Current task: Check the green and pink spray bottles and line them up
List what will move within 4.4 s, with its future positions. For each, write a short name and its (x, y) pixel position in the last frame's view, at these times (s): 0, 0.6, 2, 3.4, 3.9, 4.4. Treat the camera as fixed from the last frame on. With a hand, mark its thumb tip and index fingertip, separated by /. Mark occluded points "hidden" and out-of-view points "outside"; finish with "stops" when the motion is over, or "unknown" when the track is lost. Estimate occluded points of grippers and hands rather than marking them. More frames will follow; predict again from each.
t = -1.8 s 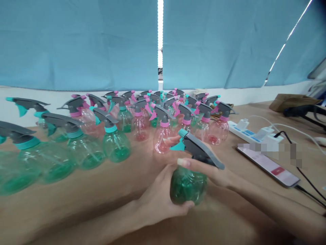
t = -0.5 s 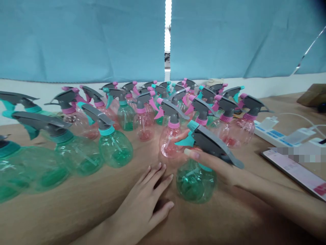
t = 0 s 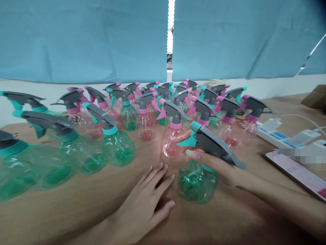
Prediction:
left hand: (172, 203)/(174, 178) (172, 202)/(175, 178) (171, 200)/(174, 177) (172, 200)/(174, 177) (170, 200)/(174, 176) (168, 198)/(171, 168)
right hand: (188, 153)/(181, 153) (188, 153)/(188, 151) (192, 153)/(187, 147) (191, 152)/(190, 157) (193, 154)/(205, 161) (192, 152)/(203, 160)

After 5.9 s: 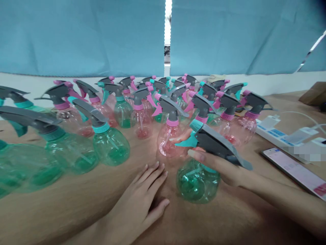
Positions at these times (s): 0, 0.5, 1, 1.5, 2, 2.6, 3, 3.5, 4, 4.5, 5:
green spray bottle with teal trigger: (201, 174) (202, 173) (202, 172) (201, 171) (201, 171) (202, 172) (204, 174) (202, 171) (182, 169) (166, 167) (136, 144)
left hand: (166, 200)/(168, 173) (166, 199)/(169, 173) (166, 200)/(170, 173) (166, 199)/(169, 173) (166, 199)/(169, 173) (166, 199)/(169, 173) (166, 200)/(169, 173) (165, 198)/(168, 172) (166, 198)/(169, 174) (143, 222)/(151, 197) (138, 229)/(147, 201)
right hand: (186, 152)/(200, 160) (188, 151)/(189, 158) (187, 153)/(183, 147) (186, 154)/(188, 156) (186, 156)/(189, 162) (188, 158)/(185, 149) (190, 161)/(198, 164) (185, 156)/(180, 146) unknown

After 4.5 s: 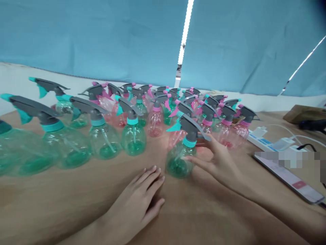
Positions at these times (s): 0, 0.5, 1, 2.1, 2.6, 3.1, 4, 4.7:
green spray bottle with teal trigger: (184, 151) (158, 134) (157, 130) (161, 128) stops
pink spray bottle with gray head: (177, 133) (177, 133) (177, 133) (184, 140) (217, 179) (227, 175) (220, 153) (218, 153)
left hand: (161, 198)/(166, 179) (157, 203)/(163, 182) (154, 201)/(162, 181) (169, 174)/(173, 158) (220, 208)/(211, 162) (234, 208)/(221, 161) (186, 184)/(188, 162) (187, 185)/(187, 164)
right hand: (185, 157)/(190, 137) (156, 137)/(163, 124) (158, 135)/(163, 119) (182, 145)/(189, 133) (236, 185)/(219, 150) (232, 150)/(231, 158) (219, 131)/(225, 141) (216, 132)/(214, 142)

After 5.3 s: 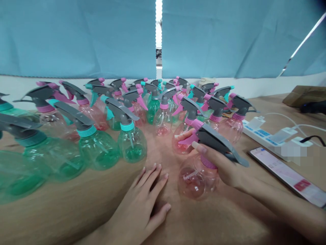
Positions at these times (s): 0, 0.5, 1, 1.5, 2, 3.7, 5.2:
right hand: (192, 146)/(199, 155) (203, 150)/(205, 155) (202, 153)/(216, 160) (193, 149)/(210, 157) (192, 151)/(208, 154) unknown

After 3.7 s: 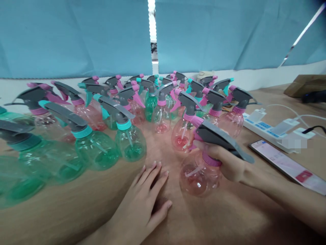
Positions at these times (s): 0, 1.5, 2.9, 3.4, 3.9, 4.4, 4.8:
left hand: (168, 200)/(170, 174) (168, 201)/(170, 174) (168, 201)/(170, 174) (168, 202)/(169, 174) (168, 200)/(170, 174) (169, 198)/(169, 174) (170, 193)/(169, 170)

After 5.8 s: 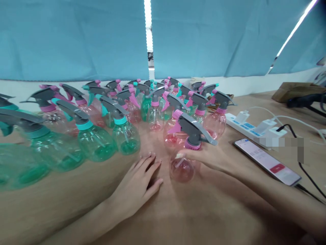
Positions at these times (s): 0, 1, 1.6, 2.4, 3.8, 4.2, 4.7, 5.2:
pink spray bottle with gray head: (186, 154) (151, 132) (151, 128) stops
pink spray bottle with gray head: (175, 127) (175, 127) (175, 127) (175, 124) (211, 169) (195, 161) (185, 151) hidden
left hand: (161, 179)/(160, 162) (144, 200)/(150, 179) (143, 199)/(150, 178) (165, 189)/(169, 171) (214, 197)/(204, 156) (180, 195)/(179, 160) (167, 186)/(168, 163) (167, 185)/(167, 163)
right hand: (175, 152)/(174, 131) (149, 141)/(156, 125) (149, 137)/(156, 118) (169, 124)/(179, 111) (205, 156)/(204, 136) (184, 140)/(190, 139) (175, 134)/(173, 126) unknown

